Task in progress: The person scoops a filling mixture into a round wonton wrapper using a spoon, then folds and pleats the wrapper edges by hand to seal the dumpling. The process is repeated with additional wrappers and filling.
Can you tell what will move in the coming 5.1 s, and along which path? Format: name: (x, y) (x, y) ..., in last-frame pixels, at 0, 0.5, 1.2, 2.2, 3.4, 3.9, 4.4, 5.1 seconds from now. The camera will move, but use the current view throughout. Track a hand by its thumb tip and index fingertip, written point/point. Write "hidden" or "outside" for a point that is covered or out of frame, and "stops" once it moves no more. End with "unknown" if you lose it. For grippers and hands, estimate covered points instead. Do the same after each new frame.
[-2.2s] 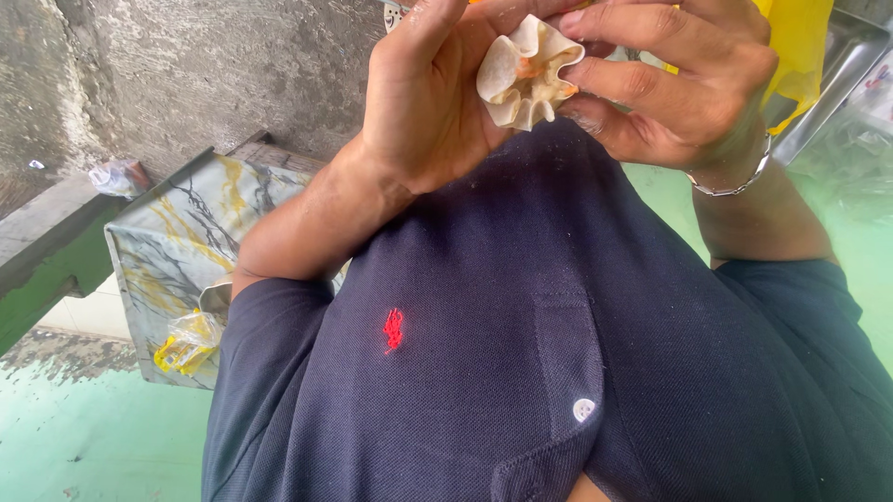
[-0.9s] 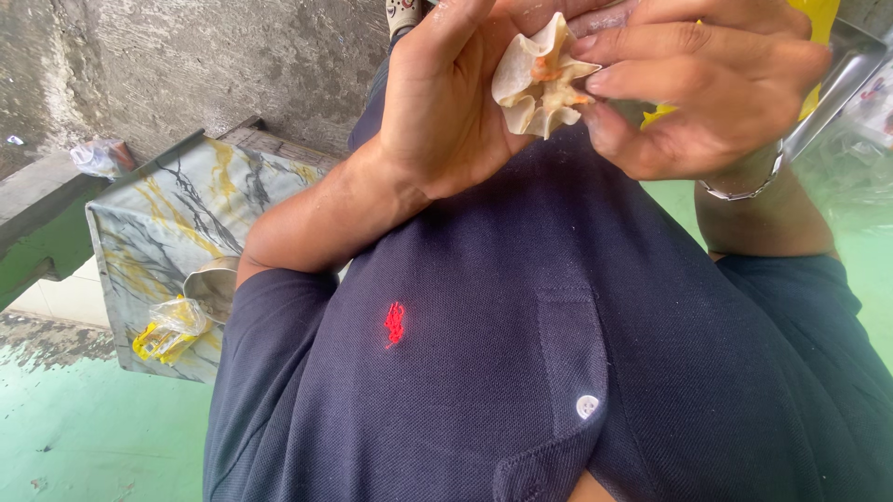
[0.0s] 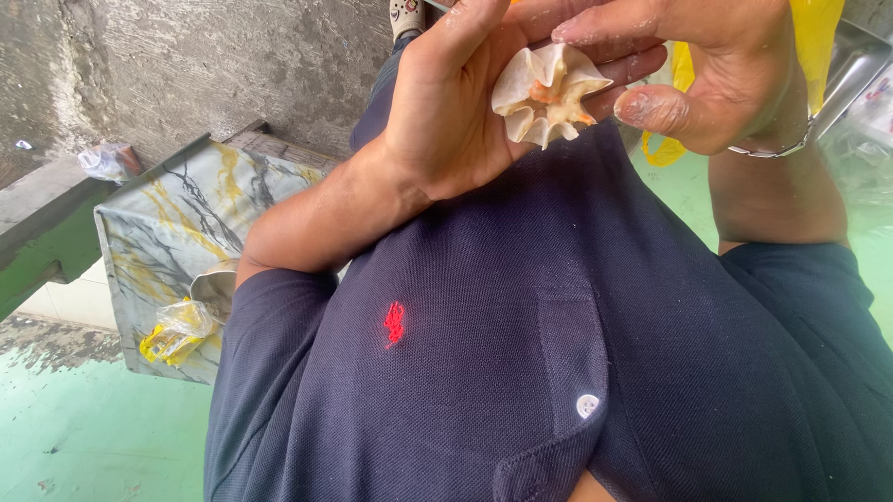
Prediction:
pleated wonton dumpling: (548, 95) (544, 86) (539, 95) (533, 129) (508, 10) (533, 4) outside outside
metal spoon: hidden hidden hidden hidden hidden hidden (637, 23) (613, 23)
left hand: outside/(615, 6) outside/(601, 12) outside/(598, 17) outside/(607, 28) outside outside outside outside
right hand: (615, 97)/(589, 31) (601, 86)/(612, 57) (597, 131)/(602, 92) (581, 123)/(581, 95) unknown

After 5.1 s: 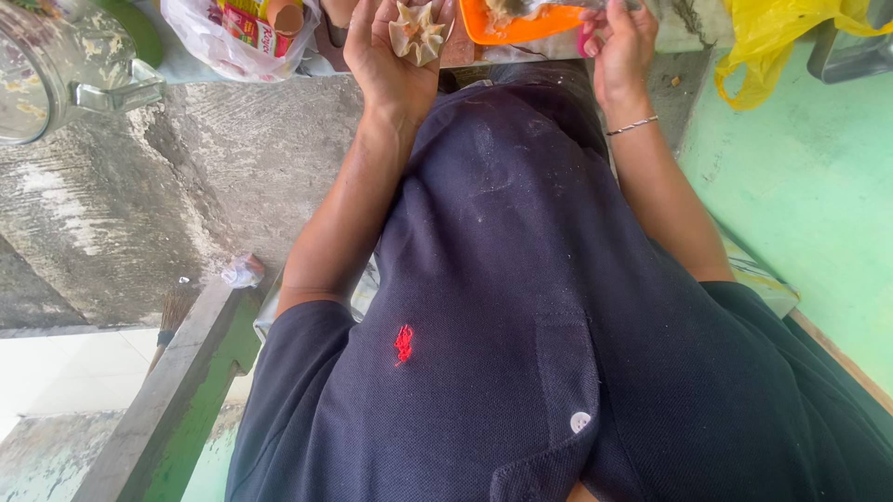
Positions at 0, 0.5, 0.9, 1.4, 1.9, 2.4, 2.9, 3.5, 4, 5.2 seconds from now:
pleated wonton dumpling: (417, 32) (453, 20) (489, 7) (496, 5) outside (492, 2) (491, 4) (501, 5) (496, 10) (491, 12)
metal spoon: (575, 3) outside outside outside outside outside outside outside (689, 8) outside
right hand: outside outside outside outside/(826, 26) outside/(821, 34) outside/(824, 40) outside outside/(859, 2) (869, 59)/(831, 22) outside/(807, 9)

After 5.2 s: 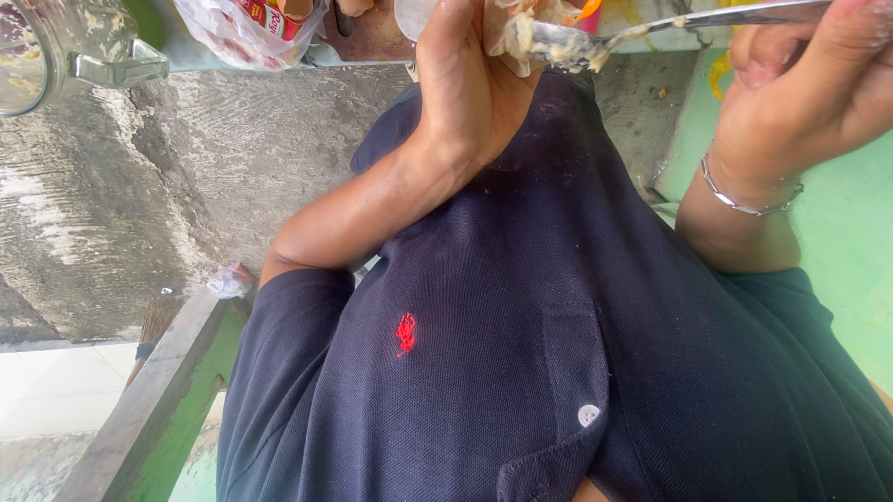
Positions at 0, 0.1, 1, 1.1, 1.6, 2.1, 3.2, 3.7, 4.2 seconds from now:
metal spoon: (678, 22) (680, 20) (684, 77) (690, 78) (690, 34) (670, 79) (647, 88) (639, 95) (644, 102)
right hand: (874, 16)/(795, 64) (877, 18)/(797, 63) (830, 106)/(800, 90) (860, 107)/(824, 86) (887, 42)/(810, 61) (732, 143)/(764, 112) (674, 152)/(708, 151) (649, 171)/(684, 164) (656, 184)/(684, 174)

